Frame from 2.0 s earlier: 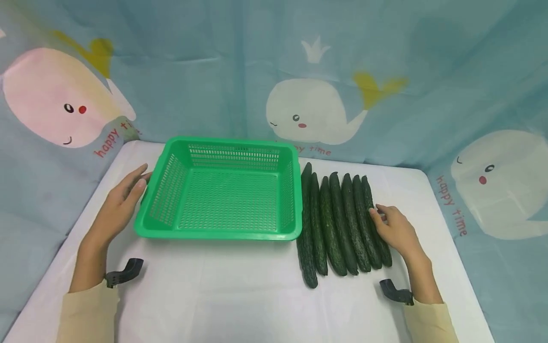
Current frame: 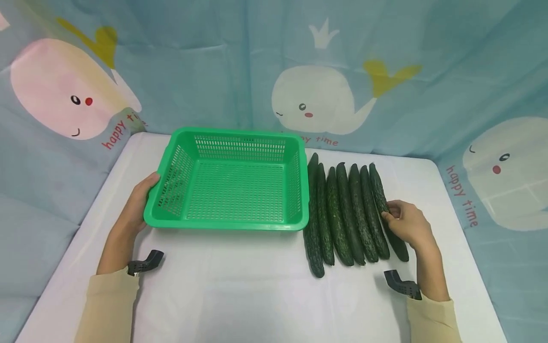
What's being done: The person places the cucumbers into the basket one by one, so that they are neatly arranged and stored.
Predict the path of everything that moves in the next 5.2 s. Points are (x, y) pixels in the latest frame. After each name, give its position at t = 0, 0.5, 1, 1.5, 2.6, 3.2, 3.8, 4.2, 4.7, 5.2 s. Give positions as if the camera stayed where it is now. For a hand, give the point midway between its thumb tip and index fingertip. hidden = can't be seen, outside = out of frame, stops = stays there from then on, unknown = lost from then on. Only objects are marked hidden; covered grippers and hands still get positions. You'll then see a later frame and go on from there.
slender dark green cucumber: (384, 213) (370, 193) (330, 179) (297, 176) (226, 188) (228, 208) stops
right hand: (382, 209) (369, 193) (332, 185) (295, 180) (227, 191) (233, 193) (260, 189) (290, 185) (334, 187) (358, 193)

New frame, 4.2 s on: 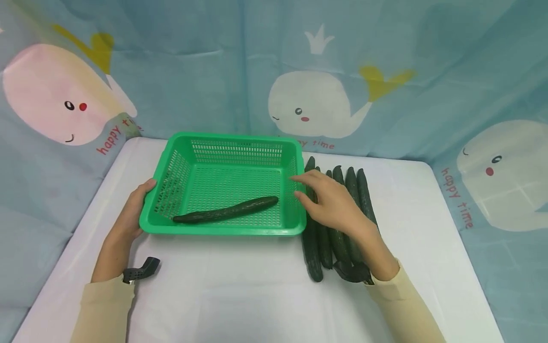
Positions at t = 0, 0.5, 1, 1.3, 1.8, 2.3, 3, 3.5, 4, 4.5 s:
curved dark green cucumber: (367, 209) (367, 209) (367, 209) (367, 209) (368, 215) (367, 217) (369, 219) (373, 212) (351, 197) (314, 179)
right hand: (288, 188) (331, 190) (355, 196) (363, 197) (364, 204) (365, 210) (365, 209) (371, 204) (350, 195) (313, 183)

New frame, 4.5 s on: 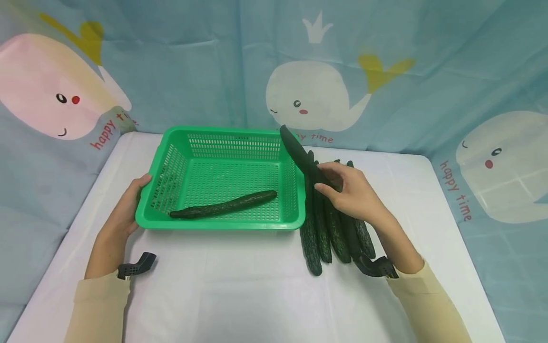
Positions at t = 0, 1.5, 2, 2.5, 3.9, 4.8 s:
curved dark green cucumber: (313, 172) (229, 175) (223, 178) (227, 184) stops
right hand: (312, 177) (224, 175) (214, 179) (213, 180) (287, 166) (340, 181)

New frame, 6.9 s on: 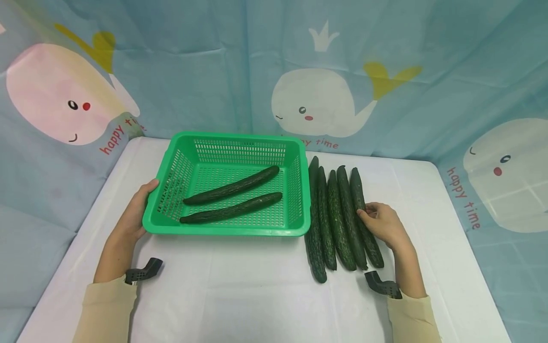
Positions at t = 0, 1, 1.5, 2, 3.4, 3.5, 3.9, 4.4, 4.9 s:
thick dark green cucumber: (363, 217) (368, 220) (369, 220) (372, 211) (307, 178) (297, 176) (259, 180) (234, 186) (230, 196)
right hand: (359, 210) (361, 212) (365, 213) (367, 205) (306, 181) (295, 181) (260, 182) (231, 187) (223, 196)

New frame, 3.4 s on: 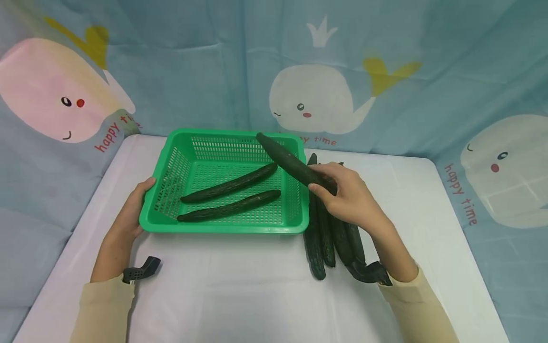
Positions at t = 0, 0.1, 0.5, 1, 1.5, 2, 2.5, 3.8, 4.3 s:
thick dark green cucumber: (306, 175) (296, 174) (258, 178) (232, 185) (228, 194) (228, 217) stops
right hand: (304, 179) (294, 178) (258, 180) (229, 186) (221, 195) (229, 187) (255, 185) (324, 186) (338, 190)

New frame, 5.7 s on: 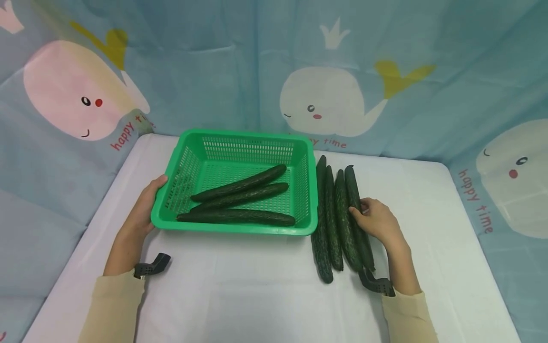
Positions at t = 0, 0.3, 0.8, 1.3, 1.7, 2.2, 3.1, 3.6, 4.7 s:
dark green cucumber with hooked tip: (357, 217) (357, 218) (362, 220) (363, 220) (367, 207) (345, 183) (251, 167) (232, 176) (236, 205)
right hand: (351, 206) (353, 209) (357, 211) (356, 210) (361, 198) (340, 183) (246, 171) (227, 178) (251, 173)

